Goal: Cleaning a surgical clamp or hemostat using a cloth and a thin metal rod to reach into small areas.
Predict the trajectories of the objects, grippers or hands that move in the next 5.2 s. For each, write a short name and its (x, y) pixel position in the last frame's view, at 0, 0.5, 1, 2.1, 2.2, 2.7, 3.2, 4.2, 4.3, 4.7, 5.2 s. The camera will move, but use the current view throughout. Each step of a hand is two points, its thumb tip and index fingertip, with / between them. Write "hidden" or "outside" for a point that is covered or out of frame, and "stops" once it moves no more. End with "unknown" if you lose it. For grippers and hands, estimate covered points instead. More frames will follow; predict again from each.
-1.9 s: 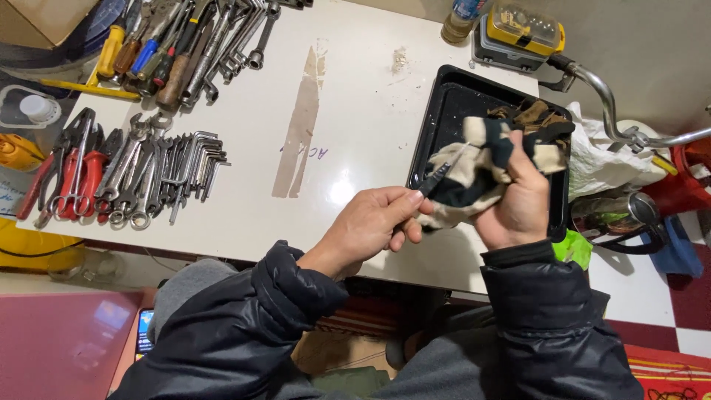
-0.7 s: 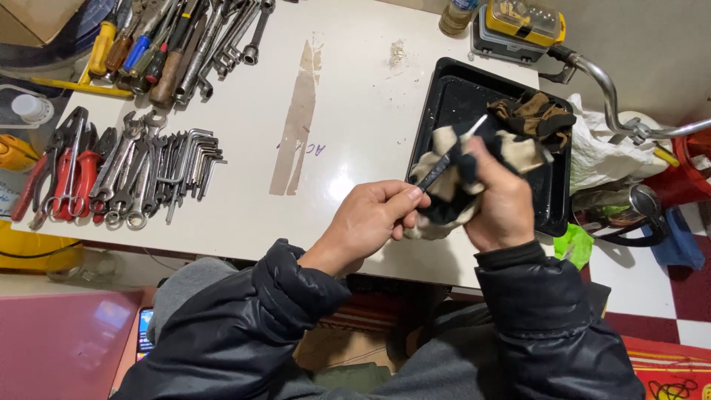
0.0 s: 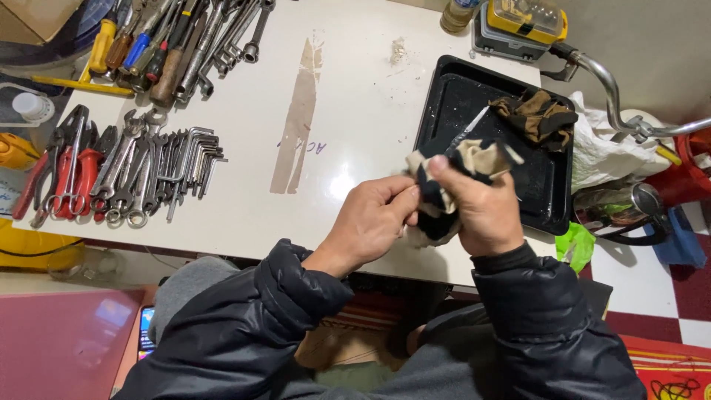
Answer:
black-handled metal tweezers: (453, 146) (462, 140) (441, 177) (454, 143) (458, 141) (413, 167) (392, 158) (416, 179) (418, 182) (418, 169) (423, 176)
black and cream striped cloth: (453, 183) (457, 180) (465, 175) (449, 182) (453, 182) (435, 196) (426, 202) (461, 172) (464, 176) (466, 180) (456, 200)
left hand: (415, 191)/(427, 205) (422, 184)/(431, 208) (423, 195)/(435, 209) (416, 191)/(423, 207) (417, 191)/(421, 215) (414, 173)/(413, 161) (397, 159)/(394, 147) (413, 185)/(423, 196) (412, 180)/(423, 187) (413, 176)/(415, 171) (413, 175)/(416, 174)
right hand: (433, 162)/(445, 164) (444, 151)/(454, 153) (471, 140)/(464, 156) (455, 160)/(439, 192) (453, 143)/(436, 189) (401, 195)/(415, 205) (391, 210)/(408, 215) (432, 166)/(448, 186) (438, 157)/(457, 171) (456, 158)/(461, 161) (464, 164)/(459, 172)

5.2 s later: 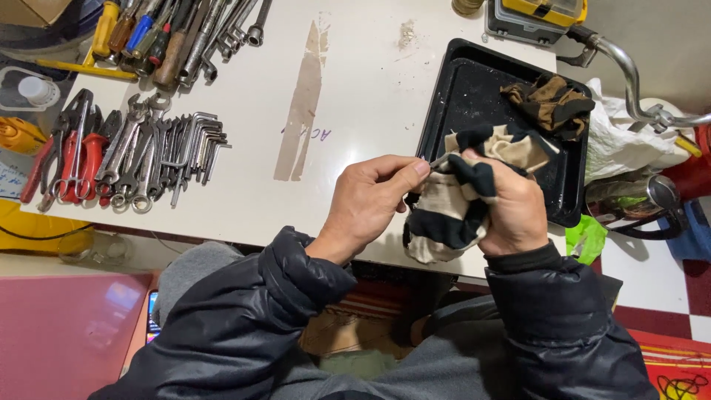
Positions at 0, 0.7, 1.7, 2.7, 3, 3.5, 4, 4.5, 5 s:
black-handled metal tweezers: (433, 166) (434, 171) (437, 171) (425, 175) (394, 178) (389, 177) (418, 171) (393, 177) (432, 173)
left hand: (423, 165)/(426, 164) (427, 171)/(430, 169) (426, 169)/(435, 145) (426, 167)/(425, 167) (421, 163)/(423, 169) (418, 155)/(420, 165) (417, 154)/(416, 161) (418, 158)/(414, 163) (427, 180)/(430, 167)
right hand: (477, 155)/(472, 162) (492, 152)/(472, 165) (464, 165)/(469, 161) (441, 183)/(454, 167) (460, 173)/(461, 161) (440, 179)/(457, 171) (447, 175)/(454, 175) (427, 178)/(445, 180) (433, 186)/(448, 169)

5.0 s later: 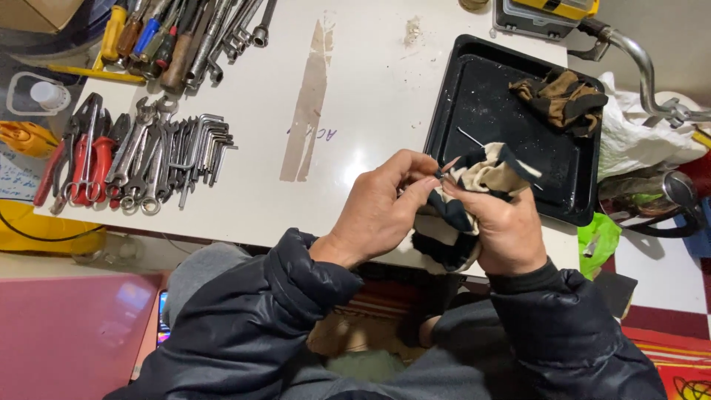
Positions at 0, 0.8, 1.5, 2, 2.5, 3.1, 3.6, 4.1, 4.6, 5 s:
black and cream striped cloth: (467, 200) (473, 183) (482, 177) (469, 184) (464, 193) (478, 187) (465, 192) (471, 186) (468, 192) (466, 192)
right hand: (438, 188)/(453, 170) (456, 164)/(470, 153) (469, 157)/(480, 163) (446, 174)/(456, 172) (443, 182)/(455, 173) (462, 162)/(478, 155) (450, 171)/(465, 154) (454, 171)/(471, 154) (441, 180)/(459, 168) (443, 179)/(455, 173)

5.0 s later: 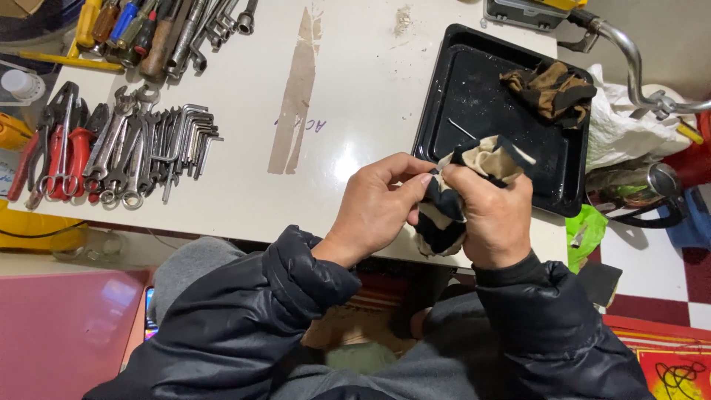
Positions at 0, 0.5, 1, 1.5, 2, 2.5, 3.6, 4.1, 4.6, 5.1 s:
black-handled metal tweezers: (434, 171) (431, 169) (432, 169) (433, 170) (434, 170) (446, 174) (425, 180) (426, 182) (423, 181) (432, 178)
black and cream striped cloth: (461, 187) (492, 174) (494, 169) (485, 169) (467, 177) (501, 155) (468, 170) (474, 167) (488, 161) (458, 172)
left hand: (426, 179)/(434, 169) (430, 183)/(431, 166) (434, 184)/(432, 166) (429, 180)/(434, 164) (426, 179)/(442, 169) (428, 181)/(447, 181) (428, 186)/(431, 170) stops
right hand: (438, 173)/(450, 168) (478, 165)/(484, 158) (485, 149)/(491, 157) (462, 149)/(467, 150) (440, 164)/(452, 158) (478, 130)/(489, 129) (450, 150)/(458, 146) (464, 149)/(465, 148) (481, 139)/(487, 138) (451, 147)/(463, 142)

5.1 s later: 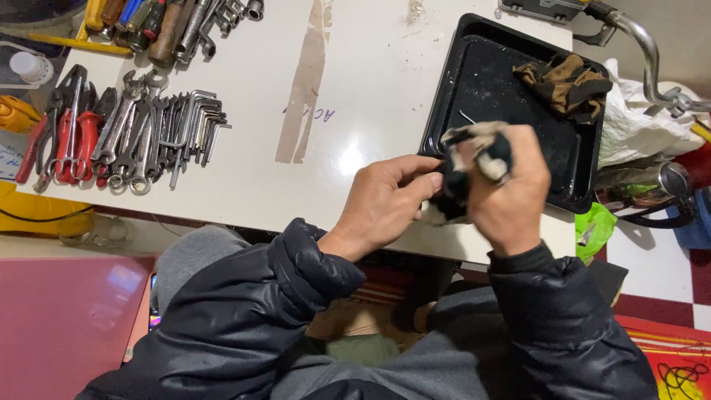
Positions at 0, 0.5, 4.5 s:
left hand: (436, 178)/(440, 167) (437, 178)/(447, 165) (78, 96)/(78, 91)
right hand: (460, 139)/(472, 134) (451, 163)/(455, 168) unknown

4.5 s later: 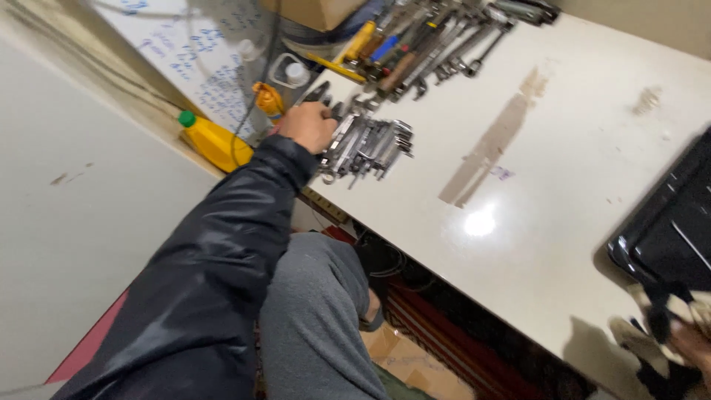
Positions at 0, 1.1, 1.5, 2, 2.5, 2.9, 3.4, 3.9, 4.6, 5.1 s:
black and cream striped cloth: hidden (668, 382) (668, 382) (668, 382) (668, 382) (668, 382) (668, 382) (677, 359) (706, 276) outside
thin metal rod: hidden (704, 273) (687, 264) (694, 266) (707, 270) (645, 269) (650, 309) (642, 229) outside (670, 240)

